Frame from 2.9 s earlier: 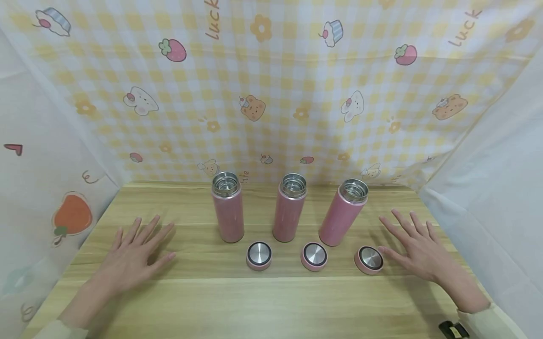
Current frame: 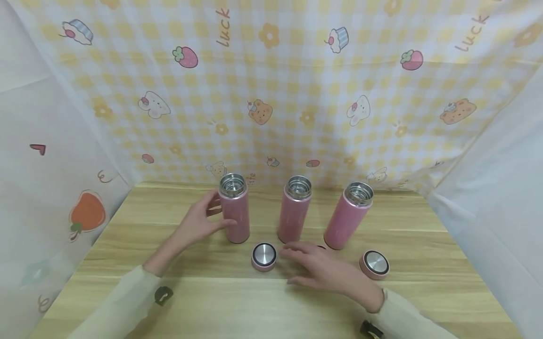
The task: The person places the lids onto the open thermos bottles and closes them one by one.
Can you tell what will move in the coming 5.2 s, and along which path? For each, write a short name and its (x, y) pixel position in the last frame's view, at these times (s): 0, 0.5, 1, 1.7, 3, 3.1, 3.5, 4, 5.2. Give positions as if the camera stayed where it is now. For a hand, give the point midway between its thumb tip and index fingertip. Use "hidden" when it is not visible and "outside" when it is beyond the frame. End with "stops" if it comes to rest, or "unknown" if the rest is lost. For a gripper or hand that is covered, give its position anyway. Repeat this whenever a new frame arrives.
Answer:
pink thermos lid with steel top: (264, 257) (264, 257) (264, 257) (264, 257) (267, 259) (268, 259) (270, 254) (269, 247) (262, 229)
right hand: (280, 269) (266, 266) (259, 265) (255, 265) (260, 262) (260, 262) (261, 259) (259, 252) (250, 232)

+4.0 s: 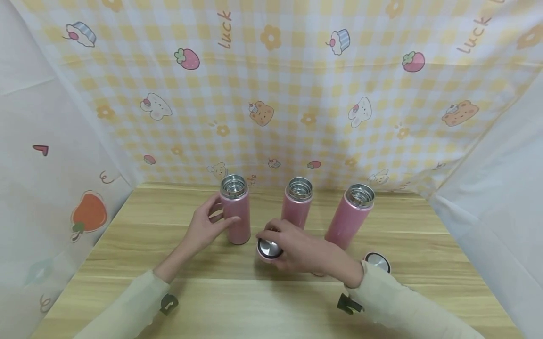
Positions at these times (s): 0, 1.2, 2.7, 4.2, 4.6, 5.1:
pink thermos lid with steel top: (270, 249) (263, 230) (246, 196) (231, 181) stops
right hand: (260, 253) (251, 234) (235, 199) (219, 183) (219, 185) (221, 190)

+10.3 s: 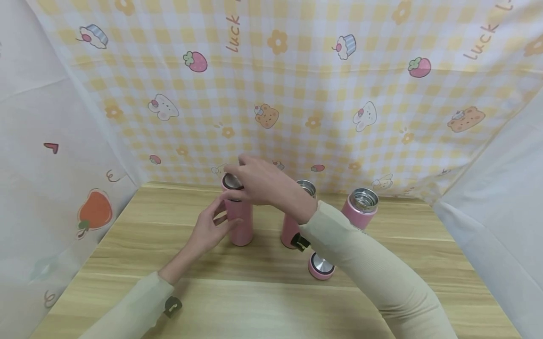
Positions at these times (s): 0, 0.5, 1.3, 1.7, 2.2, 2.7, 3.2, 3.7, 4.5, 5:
right hand: (219, 188) (224, 188) (223, 189) (226, 195) (218, 187) (221, 185) (230, 187) (232, 185) (225, 187) (231, 187)

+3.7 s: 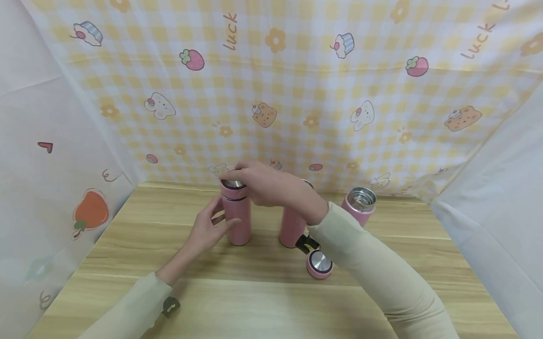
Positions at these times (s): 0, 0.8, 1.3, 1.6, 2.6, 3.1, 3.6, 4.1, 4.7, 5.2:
right hand: (229, 185) (223, 187) (229, 187) (229, 187) (225, 187) (220, 192) (221, 189) (229, 188) stops

